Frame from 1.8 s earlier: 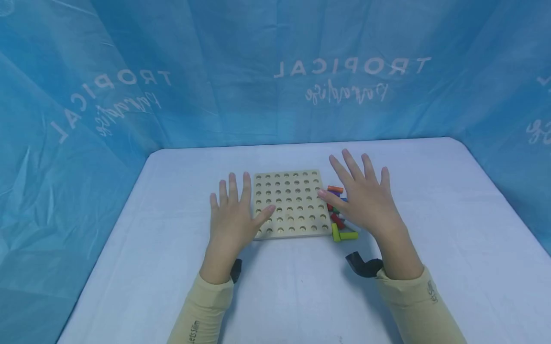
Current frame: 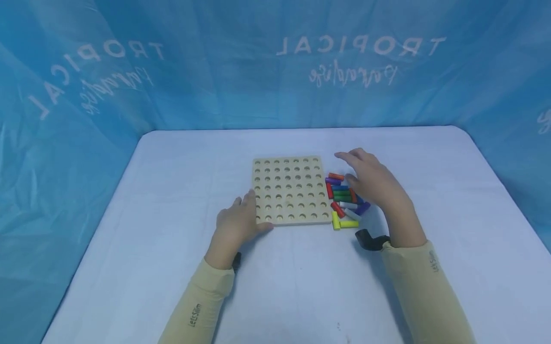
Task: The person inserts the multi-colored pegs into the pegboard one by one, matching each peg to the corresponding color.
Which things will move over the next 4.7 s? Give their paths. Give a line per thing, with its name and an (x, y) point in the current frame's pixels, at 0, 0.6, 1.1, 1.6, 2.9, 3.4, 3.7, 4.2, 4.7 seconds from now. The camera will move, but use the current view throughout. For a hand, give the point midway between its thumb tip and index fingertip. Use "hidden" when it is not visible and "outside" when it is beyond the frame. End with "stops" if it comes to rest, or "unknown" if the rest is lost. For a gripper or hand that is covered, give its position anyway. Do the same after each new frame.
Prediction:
orange peg: (337, 177) (337, 177) (335, 174) (334, 161) (317, 154) stops
right hand: (342, 167) (336, 174) (335, 178) (333, 165) (317, 158) (327, 158) (343, 176) (349, 191) (352, 196)

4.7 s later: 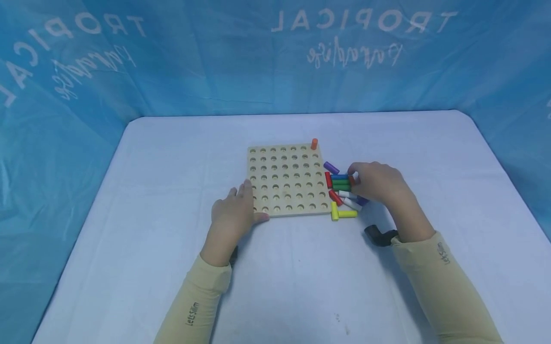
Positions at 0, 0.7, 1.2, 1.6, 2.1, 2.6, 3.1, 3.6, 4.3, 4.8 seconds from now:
orange peg: (351, 180) (349, 163) (306, 136) (281, 121) (276, 129) (273, 131) (286, 120) (304, 134) (303, 141) (304, 144)
right hand: (352, 186) (350, 169) (315, 138) (304, 128) (277, 123) (274, 128) (287, 125) (305, 138) (304, 145) (314, 137)

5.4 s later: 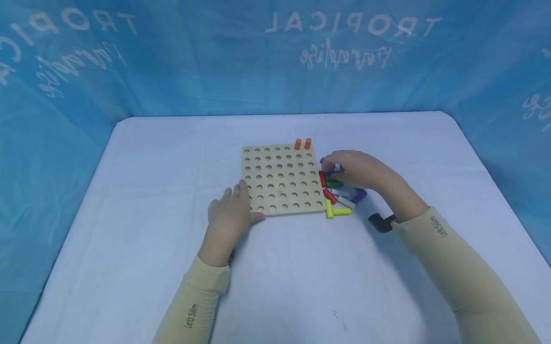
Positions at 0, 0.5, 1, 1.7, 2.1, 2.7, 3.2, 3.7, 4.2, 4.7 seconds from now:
green peg: (333, 180) (332, 178) (331, 174) (324, 152) (316, 146) (312, 148) stops
right hand: (327, 178) (332, 182) (332, 180) (324, 156) (316, 151) (310, 152) (309, 155) (322, 155) (332, 186) (332, 188)

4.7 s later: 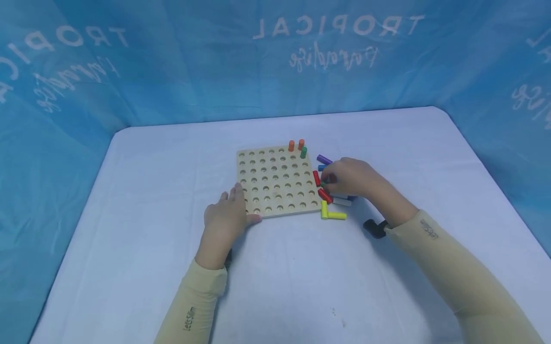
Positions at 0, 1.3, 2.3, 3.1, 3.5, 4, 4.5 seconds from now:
green peg: (328, 185) (308, 147) (294, 149) (293, 155) stops
right hand: (325, 188) (309, 150) (293, 154) (300, 143) (325, 148) (324, 159) (323, 158)

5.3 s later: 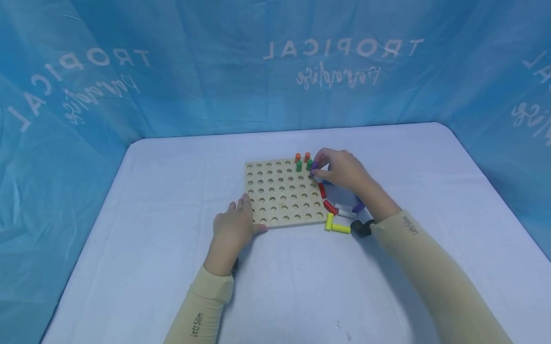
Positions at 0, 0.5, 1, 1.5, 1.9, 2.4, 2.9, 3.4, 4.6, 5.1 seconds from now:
purple peg: (359, 206) (359, 206) (359, 206) (359, 206) (360, 205) (362, 204) (359, 196) (341, 173) (304, 167) (302, 171)
right hand: (315, 171) (312, 176) (325, 170) (356, 194) (360, 204) (359, 206) (359, 200) (340, 178) (302, 169) (301, 173)

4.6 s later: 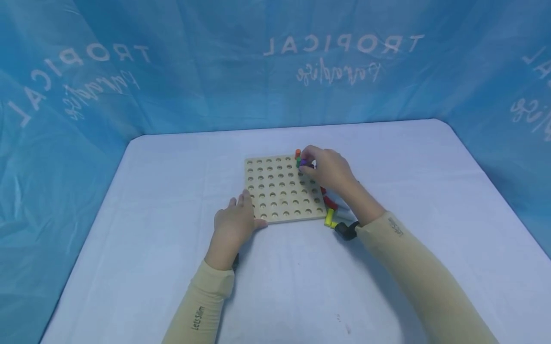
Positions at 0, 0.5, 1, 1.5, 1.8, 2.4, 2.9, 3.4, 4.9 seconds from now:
blue peg: (331, 177) (331, 177) (331, 177) (331, 177) (331, 177) (333, 178) (324, 166) (315, 173) (314, 178)
right hand: (302, 166) (301, 169) (301, 174) (307, 162) (328, 159) (330, 181) (322, 170) (314, 179) (313, 185)

